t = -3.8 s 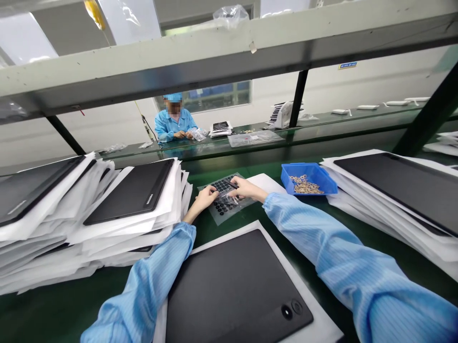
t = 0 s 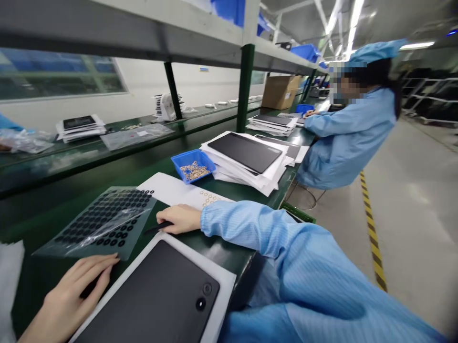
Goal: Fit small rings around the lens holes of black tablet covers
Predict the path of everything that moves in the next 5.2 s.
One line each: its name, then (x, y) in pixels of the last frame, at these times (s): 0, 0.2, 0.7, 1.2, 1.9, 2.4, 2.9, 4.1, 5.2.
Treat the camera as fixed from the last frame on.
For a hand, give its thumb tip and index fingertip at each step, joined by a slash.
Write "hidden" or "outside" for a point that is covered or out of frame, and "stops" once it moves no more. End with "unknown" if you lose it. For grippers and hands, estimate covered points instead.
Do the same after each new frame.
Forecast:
black tweezers: (159, 227) (161, 228) (215, 174) (216, 186) (221, 245) (221, 247) (222, 246) (227, 252) (199, 147)
right hand: (162, 231)/(166, 227) (163, 230)/(165, 229) (197, 165)/(207, 183) (201, 190)/(211, 193) (210, 242)/(217, 254) (208, 246)/(218, 260) (209, 246)/(218, 260) (218, 254)/(220, 263) (188, 149)/(192, 150)

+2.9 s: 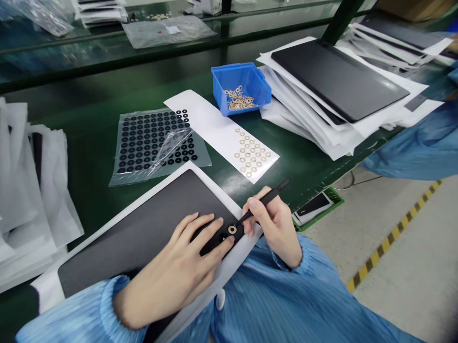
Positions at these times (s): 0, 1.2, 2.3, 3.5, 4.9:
black tweezers: (263, 201) (271, 211) (264, 42) (154, 147) (176, 150)
clear sheet of black rings: (155, 144) (155, 144) (155, 144) (132, 131) (138, 139)
left hand: (216, 254)/(234, 241) (222, 251)/(232, 229) (193, 211)/(193, 186) (147, 158)/(154, 162) (146, 173)/(130, 192)
right hand: (249, 196)/(251, 211) (258, 208)/(256, 216) (244, 43)/(249, 49) (148, 157)/(157, 162) (165, 170)/(174, 176)

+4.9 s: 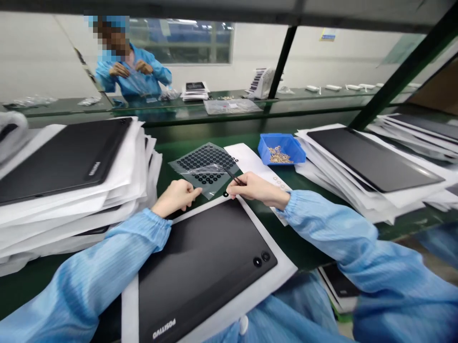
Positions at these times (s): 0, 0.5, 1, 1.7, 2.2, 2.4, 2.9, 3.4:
black tablet cover: (200, 267) (200, 267) (200, 267) (200, 267) (208, 265) (214, 261) (215, 256) (214, 257)
white foam sheet: (283, 269) (283, 269) (283, 269) (283, 269) (273, 283) (282, 284) (282, 288) (279, 289)
black tweezers: (237, 180) (281, 242) (275, 242) (284, 231) (288, 224) (290, 229) (293, 234) (288, 237)
small black ring: (225, 194) (268, 257) (266, 257) (266, 256) hidden hidden hidden hidden
left hand: (206, 191)/(195, 201) (241, 237)/(224, 247) (241, 236)/(224, 246) (226, 210)/(222, 210) (220, 200)/(210, 211) (218, 196)/(206, 205) (217, 197)/(206, 202) (216, 196)/(205, 201)
right hand: (226, 191)/(230, 198) (270, 255)/(273, 261) (269, 254)/(275, 259) (271, 234)/(279, 241) (271, 228)/(281, 241) (273, 235)/(281, 241) (275, 243)/(283, 243) (271, 252)/(282, 246)

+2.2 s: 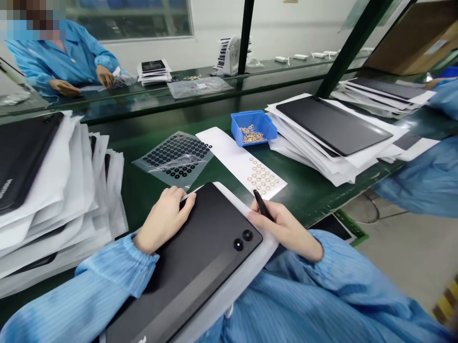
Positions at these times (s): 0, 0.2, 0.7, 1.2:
black tablet cover: (188, 265) (193, 260) (193, 255) (192, 256)
black tweezers: (262, 206) (263, 211) (266, 215) (263, 219)
left hand: (194, 194)/(186, 207) (189, 192)/(179, 203) (187, 192)/(177, 200) (186, 192)/(176, 200)
right hand: (245, 214)/(257, 224) (245, 222)/(257, 224) (248, 229)/(259, 226) (247, 238)/(258, 229)

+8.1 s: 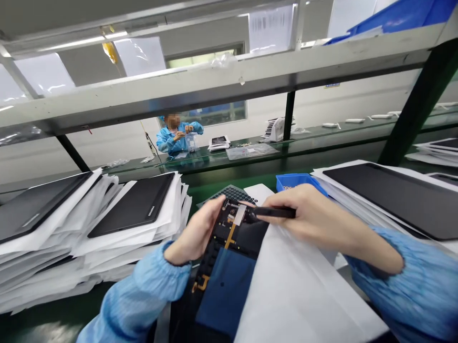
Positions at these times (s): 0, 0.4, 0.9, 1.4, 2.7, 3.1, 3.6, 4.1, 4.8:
black tablet cover: (225, 272) (223, 262) (221, 261) (226, 266) (225, 267) (227, 269) (221, 263) stops
white foam sheet: (301, 291) (276, 276) (273, 274) (296, 281) (298, 282) (297, 283) (279, 274) (274, 275) (264, 268)
black tweezers: (272, 212) (264, 199) (263, 199) (271, 210) (271, 208) (281, 219) (256, 211) (254, 212) (251, 211)
right hand: (262, 212)/(273, 228) (254, 206)/(276, 214) (251, 207)/(272, 214) (259, 212)/(277, 226) (259, 211)/(282, 222) (266, 220)/(288, 235) (249, 216)/(271, 221) (247, 218)/(268, 222) (244, 220)/(262, 224)

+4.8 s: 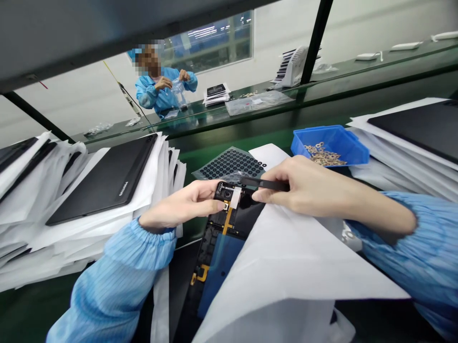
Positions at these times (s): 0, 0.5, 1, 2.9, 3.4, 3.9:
black tablet cover: (218, 259) (215, 262) (215, 263) (389, 286) (216, 273) (244, 260)
white foam sheet: (286, 272) (294, 279) (301, 281) hidden (361, 322) (366, 279)
black tweezers: (263, 184) (267, 187) (266, 188) hidden (399, 137) (344, 187)
left hand: (235, 210)/(242, 202) (236, 215)/(229, 206) (239, 209)/(228, 206) (285, 208)/(285, 204) (239, 201)/(236, 174) (260, 209)/(246, 191)
right hand: (252, 196)/(280, 203) (252, 196)/(285, 205) (254, 196)/(290, 202) (421, 116)/(284, 145) (324, 178)/(300, 163) (308, 214)/(295, 195)

